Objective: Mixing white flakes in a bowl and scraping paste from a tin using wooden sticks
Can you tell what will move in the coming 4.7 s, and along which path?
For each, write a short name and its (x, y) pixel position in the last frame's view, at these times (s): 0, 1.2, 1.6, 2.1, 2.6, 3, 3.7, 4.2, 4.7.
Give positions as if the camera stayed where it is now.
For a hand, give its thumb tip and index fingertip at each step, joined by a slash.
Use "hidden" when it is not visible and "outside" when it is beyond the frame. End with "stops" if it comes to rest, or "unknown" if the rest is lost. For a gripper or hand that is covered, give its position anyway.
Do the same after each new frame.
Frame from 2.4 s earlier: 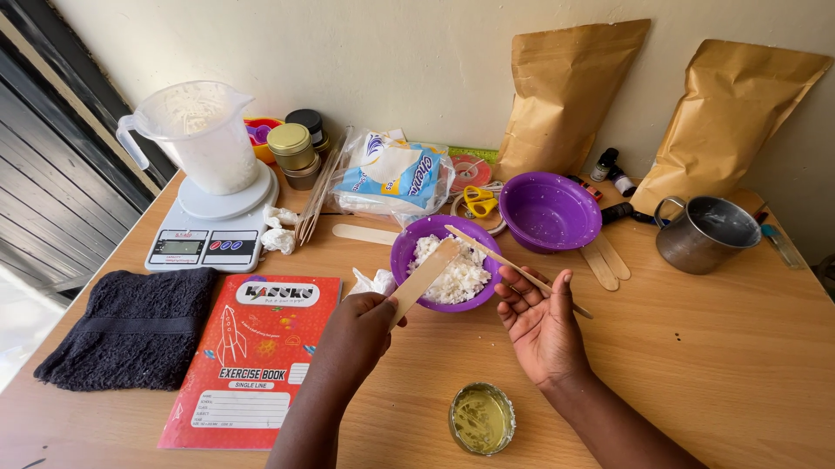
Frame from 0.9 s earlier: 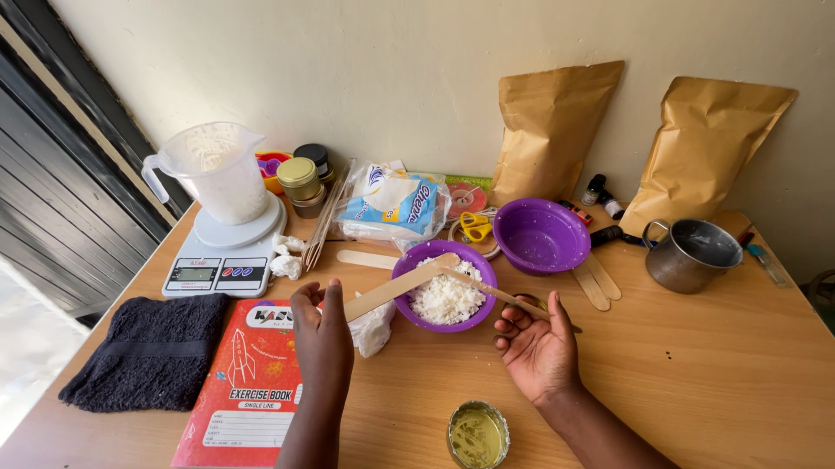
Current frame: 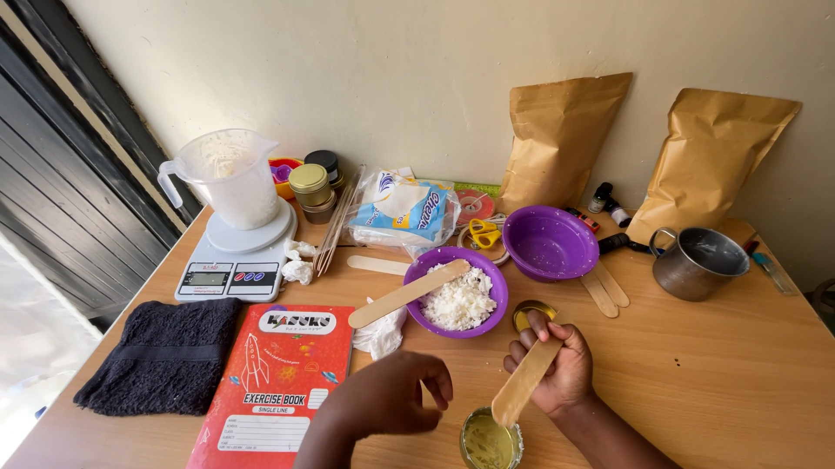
wide wooden craft stick: (528, 375) (525, 387) (540, 397) (535, 409) (542, 397) (549, 402) (541, 408) (541, 398) (532, 402)
small open gold tin: (491, 440) (497, 410) (493, 401) (494, 403) (497, 407) (494, 409) (494, 409) (495, 406) (489, 400)
left hand: (430, 412)/(445, 406) (482, 452)/(500, 377) (493, 438)/(490, 377) (485, 439)/(507, 379) (486, 440)/(514, 381) (484, 440)/(511, 383) (480, 435)/(516, 383) (481, 434)/(514, 381) (476, 431)/(500, 373)
right hand: (551, 327)/(545, 340) (514, 360)/(513, 366) (604, 351)/(567, 381) (597, 428)/(534, 431) (622, 353)/(564, 389) (636, 420)/(560, 426) (631, 414)/(572, 428) (623, 368)/(576, 398) (617, 399)/(568, 411)

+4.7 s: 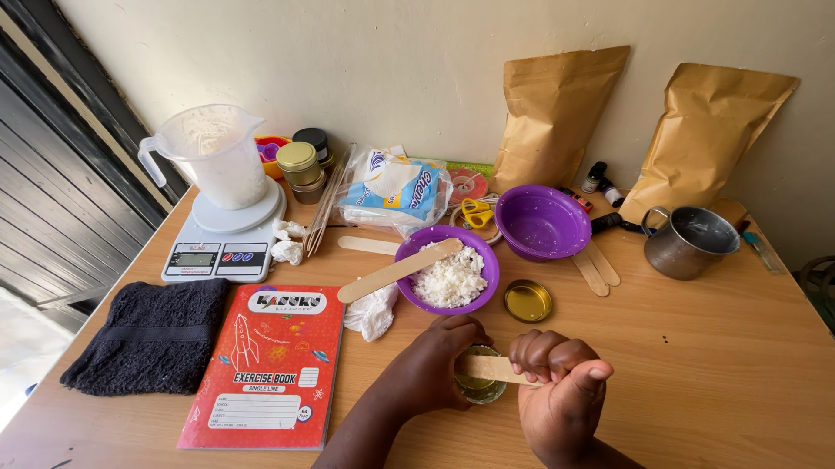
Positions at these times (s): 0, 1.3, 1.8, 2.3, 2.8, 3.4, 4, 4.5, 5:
wide wooden craft stick: (522, 373) (528, 382) (524, 409) (513, 414) (548, 411) (503, 428) (562, 413) (523, 404) (499, 387)
small open gold tin: (480, 374) (482, 381) (466, 372) (472, 376) (472, 376) (469, 376) (467, 370) (469, 328) (431, 311)
left hand: (467, 404)/(491, 348) (471, 418)/(488, 363) (446, 405)/(480, 344) (458, 394)/(487, 358) (457, 388)/(486, 359) (458, 387)/(484, 355) (458, 411)/(477, 335) (448, 309)/(475, 301) (413, 283)/(438, 281)
right hand: (606, 368)/(558, 381) (503, 406)/(489, 403) (522, 428)/(501, 385) (502, 417)/(491, 392) (532, 389)/(508, 379) (523, 437)/(496, 410) (611, 408)/(564, 395) (578, 432)/(540, 397) (503, 408)/(487, 365)

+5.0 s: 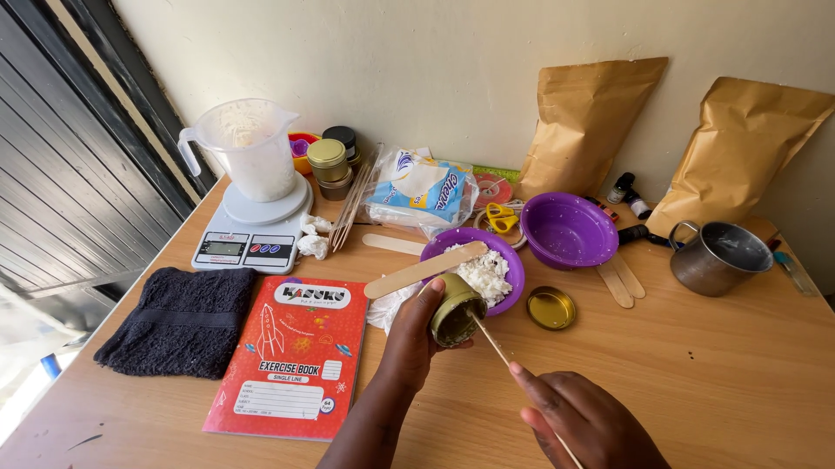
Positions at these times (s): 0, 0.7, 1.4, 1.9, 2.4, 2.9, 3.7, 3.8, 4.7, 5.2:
wide wooden craft stick: (524, 390) (518, 375) (495, 404) (496, 383) (518, 359) (514, 413) (566, 364) (554, 380) (500, 396) (526, 387)
small open gold tin: (455, 311) (427, 311) (424, 309) (425, 307) (428, 313) (436, 318) (428, 281) (424, 290) (429, 303) (428, 304)
left hand: (439, 282)/(462, 282) (396, 283)/(425, 284) (397, 283)/(424, 283) (400, 277)/(422, 275) (404, 290)/(432, 283) (412, 294)/(445, 287) (404, 270)/(427, 265) (401, 270)/(427, 265) (439, 285)/(441, 290) (434, 281)/(441, 293)
right hand: (527, 412)/(514, 367) (528, 359)/(490, 348) (479, 386)/(457, 352) (483, 378)/(472, 332) (503, 333)/(468, 327) (500, 394)/(472, 362) (574, 346)/(535, 323) (559, 372)/(523, 337) (489, 386)/(479, 338) (513, 362)/(494, 325)

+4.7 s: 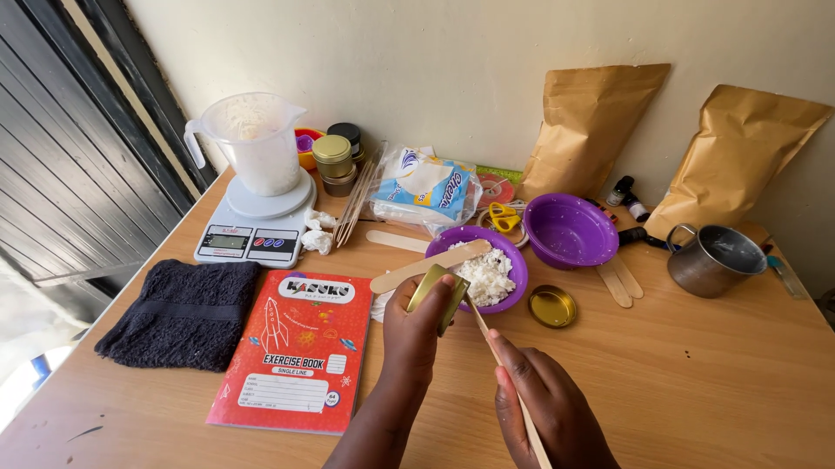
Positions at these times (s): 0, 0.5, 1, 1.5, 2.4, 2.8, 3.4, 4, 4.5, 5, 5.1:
wide wooden craft stick: (511, 388) (536, 381) (506, 387) (508, 378) (518, 376) (511, 391) (545, 357) (536, 361) (589, 365) (528, 386) (507, 379)
small open gold tin: (438, 298) (437, 299) (435, 296) (447, 304) (431, 299) (443, 309) (426, 302) (428, 299) (430, 269) (427, 288) (430, 292)
left hand: (450, 280)/(450, 286) (445, 276)/(450, 289) (444, 275)/(447, 289) (460, 287)/(459, 289) (409, 273)/(430, 271) (431, 288)/(450, 293) (402, 281)/(443, 273) (397, 274)/(438, 271) (403, 262)/(429, 257) (411, 263)/(428, 262) (419, 267)/(434, 272)
right hand: (499, 379)/(491, 331) (524, 356)/(504, 320) (493, 374)/(482, 328) (492, 349)/(480, 321) (499, 369)/(484, 323) (487, 352)/(473, 315) (534, 333)/(496, 312) (548, 346)/(501, 325) (599, 345)/(552, 319) (510, 377)/(490, 335) (490, 372)/(472, 330)

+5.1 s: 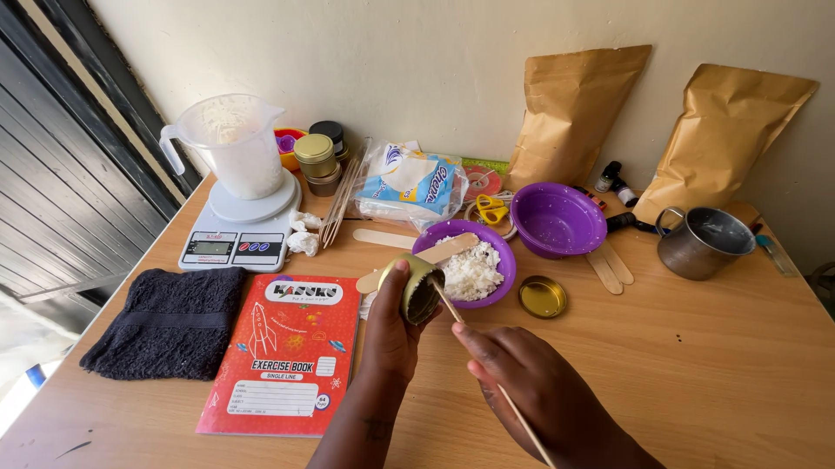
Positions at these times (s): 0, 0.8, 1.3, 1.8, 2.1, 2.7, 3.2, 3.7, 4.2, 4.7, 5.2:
wide wooden craft stick: (493, 375) (531, 365) (542, 340) (561, 354) (499, 385) (512, 356) (483, 386) (535, 366) (519, 346) (623, 315) (638, 300)
small open gold tin: (416, 289) (418, 292) (417, 289) (423, 269) (418, 289) (422, 295) (433, 302) (421, 297) (414, 295) (464, 310) (563, 336)
left hand: (403, 265)/(419, 269) (414, 271)/(431, 275) (412, 269)/(426, 267) (405, 268)/(416, 259) (410, 266)/(421, 271) (410, 268)/(426, 274) (422, 274)/(436, 282) (413, 279)/(432, 284) (395, 279)/(422, 268) (457, 319)/(465, 282) (582, 361)/(561, 321)
right hand: (476, 368)/(455, 327) (521, 351)/(496, 321) (550, 323)/(507, 310) (561, 335)/(523, 317) (494, 385)/(476, 345) (509, 348)/(477, 327) (465, 359)/(451, 317) (528, 349)/(492, 322) (536, 332)/(493, 324) (654, 321)/(625, 303) (661, 310)/(643, 290)

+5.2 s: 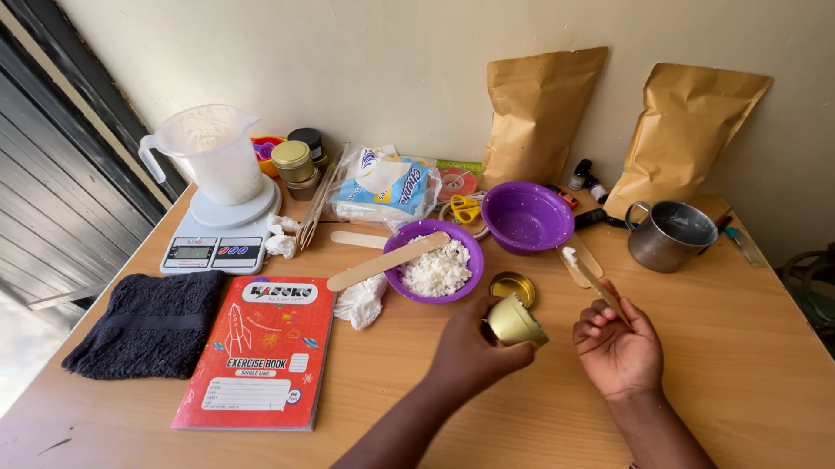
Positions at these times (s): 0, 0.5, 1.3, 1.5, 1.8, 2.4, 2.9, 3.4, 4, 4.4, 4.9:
wide wooden craft stick: (389, 261) (389, 261) (393, 255) (393, 253) (407, 241) (448, 271) (431, 265) (409, 256) (405, 270) (402, 276) (389, 255)
wide wooden craft stick: (600, 290) (604, 289) (527, 345) (512, 308) (511, 312) (508, 303) (503, 306) (495, 311) (480, 317) (486, 311) (510, 298)
small open gold tin: (515, 324) (525, 290) stops
left hand: (533, 348)/(518, 311) (556, 318)/(490, 283) (381, 290)/(378, 257) (383, 286)/(366, 246) (379, 292)/(378, 259) (428, 299)/(418, 313) (415, 296)/(413, 306) (404, 278)/(413, 315) (399, 286)/(368, 314) (392, 295)/(384, 321) (378, 278)/(349, 309)
right hand: (622, 300)/(604, 281) (631, 302)/(611, 281) (523, 339)/(510, 310) (518, 306)/(503, 275) (512, 310)/(505, 282) (507, 303)/(502, 275) (508, 309)/(501, 278) (492, 313)/(493, 284) (476, 315)/(466, 294) (482, 309)/(473, 289) (506, 296)/(508, 284)

